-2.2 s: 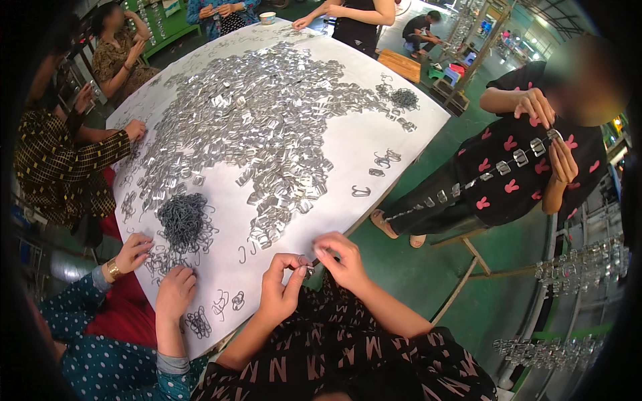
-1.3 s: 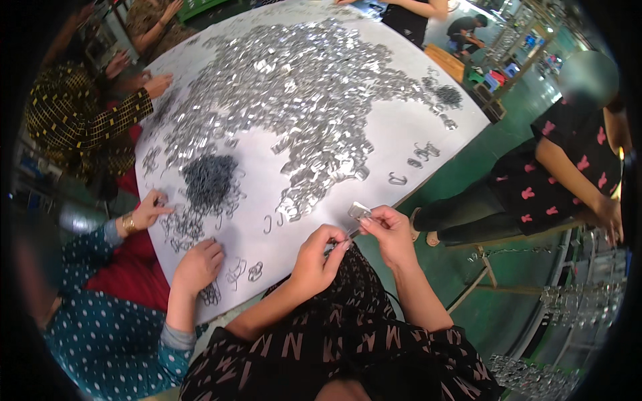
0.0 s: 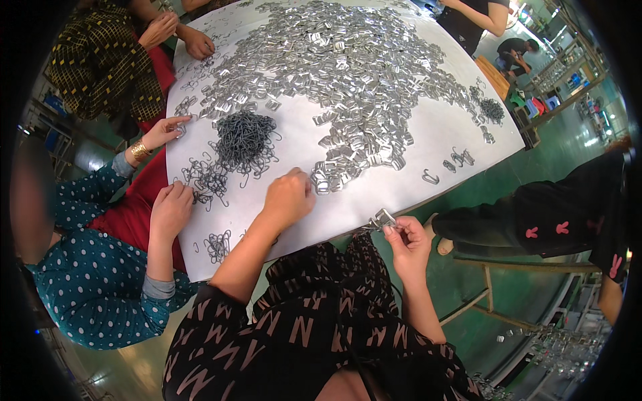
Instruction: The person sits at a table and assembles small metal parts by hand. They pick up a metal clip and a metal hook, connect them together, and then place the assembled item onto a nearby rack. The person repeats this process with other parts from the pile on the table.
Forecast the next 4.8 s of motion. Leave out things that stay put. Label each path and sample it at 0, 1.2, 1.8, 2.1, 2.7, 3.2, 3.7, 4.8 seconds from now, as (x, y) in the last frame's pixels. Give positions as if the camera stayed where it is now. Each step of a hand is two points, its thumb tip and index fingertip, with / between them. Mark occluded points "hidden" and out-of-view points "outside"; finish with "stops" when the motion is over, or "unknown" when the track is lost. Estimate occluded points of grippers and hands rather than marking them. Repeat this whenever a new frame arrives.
chain of linked metal clips and hooks: (375, 223) (368, 236) (374, 230) (370, 226) (367, 231) (364, 233) stops
silver metal clip: hidden (401, 170) (380, 219) (377, 217) (381, 222) (373, 225) (368, 228) (367, 224)
dark wire hook: (310, 187) (310, 187) (310, 187) (310, 187) hidden hidden hidden (363, 222)
left hand: (310, 195)/(309, 193) (363, 234)/(363, 228) (365, 231)/(366, 224) (362, 230)/(364, 223) (307, 193)/(305, 187) (304, 188)/(304, 188) (308, 190)/(308, 185) (358, 228)/(358, 223)
right hand: (384, 228)/(390, 226) (393, 170)/(401, 164) (381, 224)/(378, 221) (382, 215)/(375, 219) (378, 228)/(377, 230) (371, 232)/(373, 230) (366, 235)/(368, 232) (366, 230)/(368, 225)

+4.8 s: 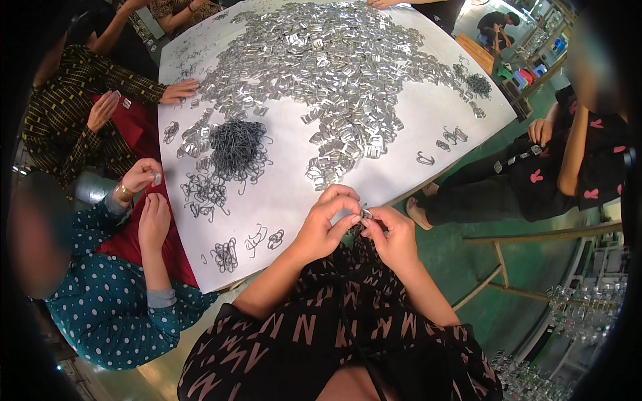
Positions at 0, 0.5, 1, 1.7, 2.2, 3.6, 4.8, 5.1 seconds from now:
chain of linked metal clips and hooks: (361, 220) (362, 222) (363, 230) (371, 226) (373, 227) (372, 220) (364, 227) (368, 227)
silver metal clip: hidden hidden hidden (374, 200) (375, 206) (383, 210) (370, 221) (376, 220)
left hand: (358, 219)/(356, 214) (358, 219)/(357, 216) (359, 227)/(358, 225) (366, 223)/(364, 220) (367, 223)/(365, 221) (248, 134)/(228, 121) (259, 136)/(263, 131) (275, 151)/(277, 153)
right hand: (367, 220)/(367, 214) (373, 208)/(376, 200) (369, 160)/(368, 148) (376, 207)/(376, 191) (383, 213)/(382, 200) (389, 217)/(392, 207) (377, 227)/(377, 218) (382, 227)/(383, 217)

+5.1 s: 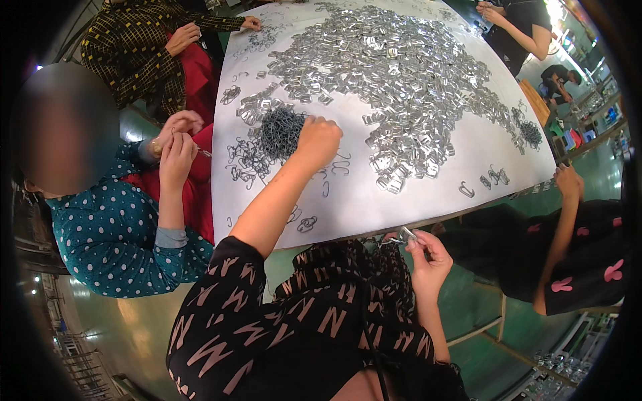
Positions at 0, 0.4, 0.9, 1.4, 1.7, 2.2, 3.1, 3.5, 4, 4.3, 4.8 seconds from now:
chain of linked metal clips and hooks: (398, 237) (401, 234) (396, 234) (392, 236) (395, 241) (391, 237) (401, 226) (410, 225) (407, 228) (413, 231) (422, 232)
dark wire hook: (342, 157) (362, 179) (398, 221) (394, 231) hidden hidden hidden hidden hidden hidden hidden
silver metal clip: hidden hidden hidden hidden (400, 190) (402, 190) (411, 222) (421, 222) (415, 224) (415, 227) (424, 231)
dark wire hook: (297, 182) (297, 182) (297, 182) (297, 182) hidden hidden hidden hidden (401, 218) (419, 220) (433, 222)
left hand: (329, 140)/(330, 143) (334, 160)/(336, 160) (392, 226)/(393, 222) (387, 233)/(389, 229) (390, 240)/(388, 235) (391, 240)/(392, 236) (352, 196)/(351, 195) (313, 175)/(311, 175) (383, 221)/(383, 216) (405, 228)/(405, 222) (417, 231)/(418, 224)
right hand: (411, 241)/(415, 232) (409, 238)/(415, 228) (407, 237)/(417, 223) (405, 225)/(412, 214) (393, 192)/(403, 187) (395, 190)/(401, 187) (417, 229)/(420, 226) (427, 229)/(429, 226) (420, 231)/(423, 226) (419, 233)/(423, 230) (421, 237)/(426, 232)

